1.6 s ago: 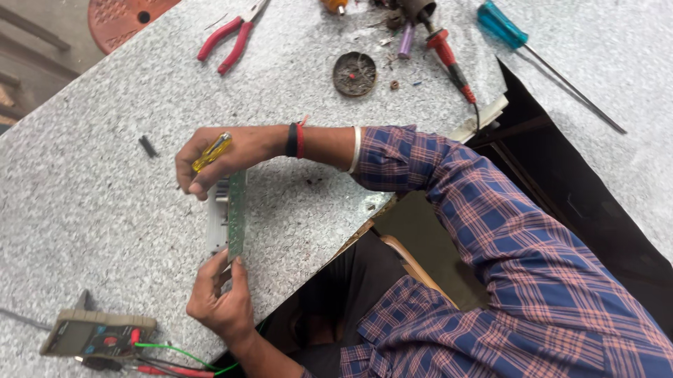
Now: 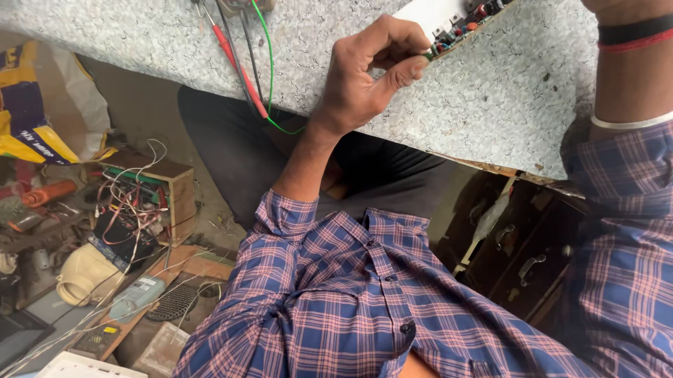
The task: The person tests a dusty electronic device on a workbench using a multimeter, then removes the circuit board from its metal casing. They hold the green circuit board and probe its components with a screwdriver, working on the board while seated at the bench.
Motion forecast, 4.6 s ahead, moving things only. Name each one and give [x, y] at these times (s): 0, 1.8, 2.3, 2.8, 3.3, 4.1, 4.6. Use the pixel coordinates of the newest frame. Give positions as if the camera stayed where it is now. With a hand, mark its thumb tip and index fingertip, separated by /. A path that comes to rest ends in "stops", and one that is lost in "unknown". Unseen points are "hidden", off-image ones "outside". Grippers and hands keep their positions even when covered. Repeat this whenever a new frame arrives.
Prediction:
green circuit board with metal heat sink: [457, 23] [452, 5] outside [451, 3] [454, 14] [449, 14] [436, 26]
left hand: [426, 67]/[425, 45] [400, 24]/outside [384, 27]/outside [378, 23]/outside [398, 27]/[392, 5] [395, 24]/[382, 34] [388, 29]/[371, 40]

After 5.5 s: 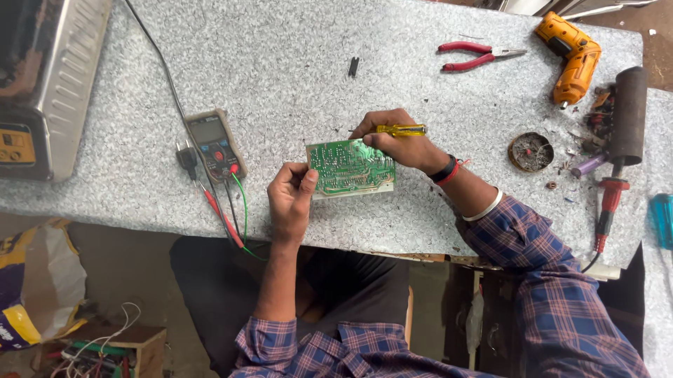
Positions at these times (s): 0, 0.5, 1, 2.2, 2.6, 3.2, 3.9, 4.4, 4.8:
green circuit board with metal heat sink: [350, 168] [350, 159] [337, 151] [337, 153] [347, 150] [346, 150] [339, 160] stops
yellow-handled screwdriver: [395, 130] [396, 128] [387, 132] [408, 130] [428, 107] [408, 125] [391, 148] [387, 149] [385, 142]
left hand: [315, 172]/[315, 172] [348, 186]/[315, 150] [327, 175]/[285, 142] [360, 199]/[316, 137] [365, 193]/[324, 137] [365, 195]/[327, 139] [361, 201]/[322, 140] stops
right hand: [369, 140]/[357, 140] [366, 125]/[360, 133] [358, 130]/[362, 136] [382, 127]/[375, 158] [427, 91]/[381, 120] [405, 106]/[351, 111] [360, 140]/[340, 136] [349, 144]/[347, 148] [344, 153]/[345, 151]

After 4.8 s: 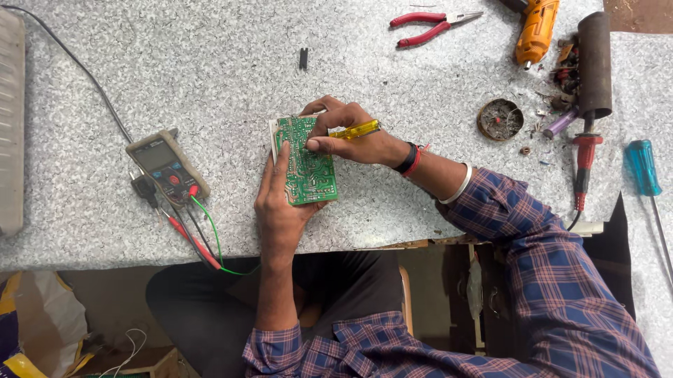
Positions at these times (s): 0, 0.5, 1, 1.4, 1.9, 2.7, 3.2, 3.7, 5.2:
green circuit board with metal heat sink: [307, 160] [306, 161] [307, 159] [310, 158] [317, 149] stops
yellow-handled screwdriver: [352, 132] [356, 125] [357, 127] [365, 125] [381, 115] [380, 122] [381, 121] [382, 120] [372, 127]
left hand: [336, 197]/[285, 142] [337, 197]/[287, 142] [337, 197]/[287, 142] [337, 198]/[295, 142] [342, 195]/[305, 143] stops
right hand: [312, 151]/[314, 148] [318, 134]/[313, 146] [329, 146]/[318, 148] [337, 140]/[327, 146] [346, 127]/[335, 133] [345, 132]/[337, 143] [344, 129]/[337, 141] [345, 131]/[339, 143] [343, 132]/[330, 140]

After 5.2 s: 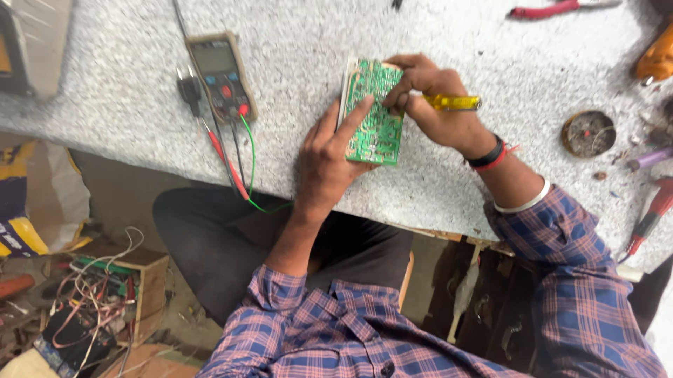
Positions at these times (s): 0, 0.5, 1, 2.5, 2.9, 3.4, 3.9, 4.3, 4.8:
green circuit board with metal heat sink: [372, 111] [370, 115] [358, 109] stops
yellow-handled screwdriver: [444, 103] [435, 106] [416, 105] [401, 122] stops
left hand: [379, 164]/[369, 97] [378, 164]/[365, 98] [358, 152]/[325, 95] [359, 154]/[323, 105] stops
right hand: [410, 99]/[392, 103] [401, 102]/[386, 105] [386, 93]/[379, 90] [365, 132]/[370, 112] [367, 153]/[366, 117] [366, 150]/[366, 115] [366, 142]/[368, 114] [365, 133]/[369, 113] [365, 132]/[368, 113]

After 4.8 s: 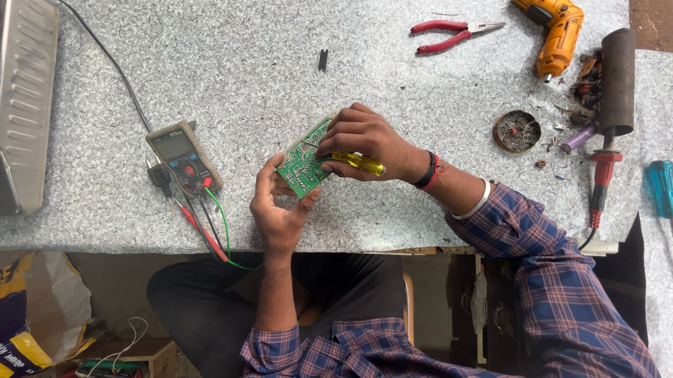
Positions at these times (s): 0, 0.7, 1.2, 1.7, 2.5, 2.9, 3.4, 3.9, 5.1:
green circuit board with metal heat sink: [312, 156] [311, 156] [312, 156] [313, 155] [312, 155] [315, 163] [310, 157] [326, 187] [324, 182]
left hand: [320, 191]/[283, 155] [319, 192]/[282, 155] [320, 191]/[282, 155] [321, 191]/[284, 155] [317, 189]/[278, 151] [305, 190]/[259, 147] [298, 179]/[280, 152] [296, 184]/[296, 167] [302, 185]/[292, 167]

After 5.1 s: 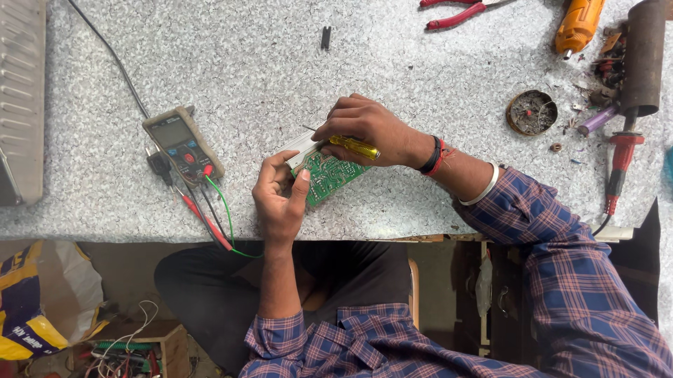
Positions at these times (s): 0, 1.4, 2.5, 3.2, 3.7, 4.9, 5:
green circuit board with metal heat sink: [328, 168] [295, 141] [309, 145] [305, 149] [300, 147] stops
yellow-handled screwdriver: [348, 144] [323, 153] [343, 122] [338, 135] [325, 143] [339, 148] [341, 146]
left hand: [306, 172]/[295, 153] [291, 177]/[271, 157] [313, 179]/[318, 156] [308, 197]/[313, 160] [305, 199]/[304, 161] [295, 165]/[260, 161] [297, 165]/[273, 165]
right hand: [325, 155]/[318, 142] [312, 158]/[294, 142] [330, 150]/[322, 107] [326, 130]/[324, 117] [322, 143]/[316, 124] [313, 170]/[312, 162] [315, 169]/[314, 160]

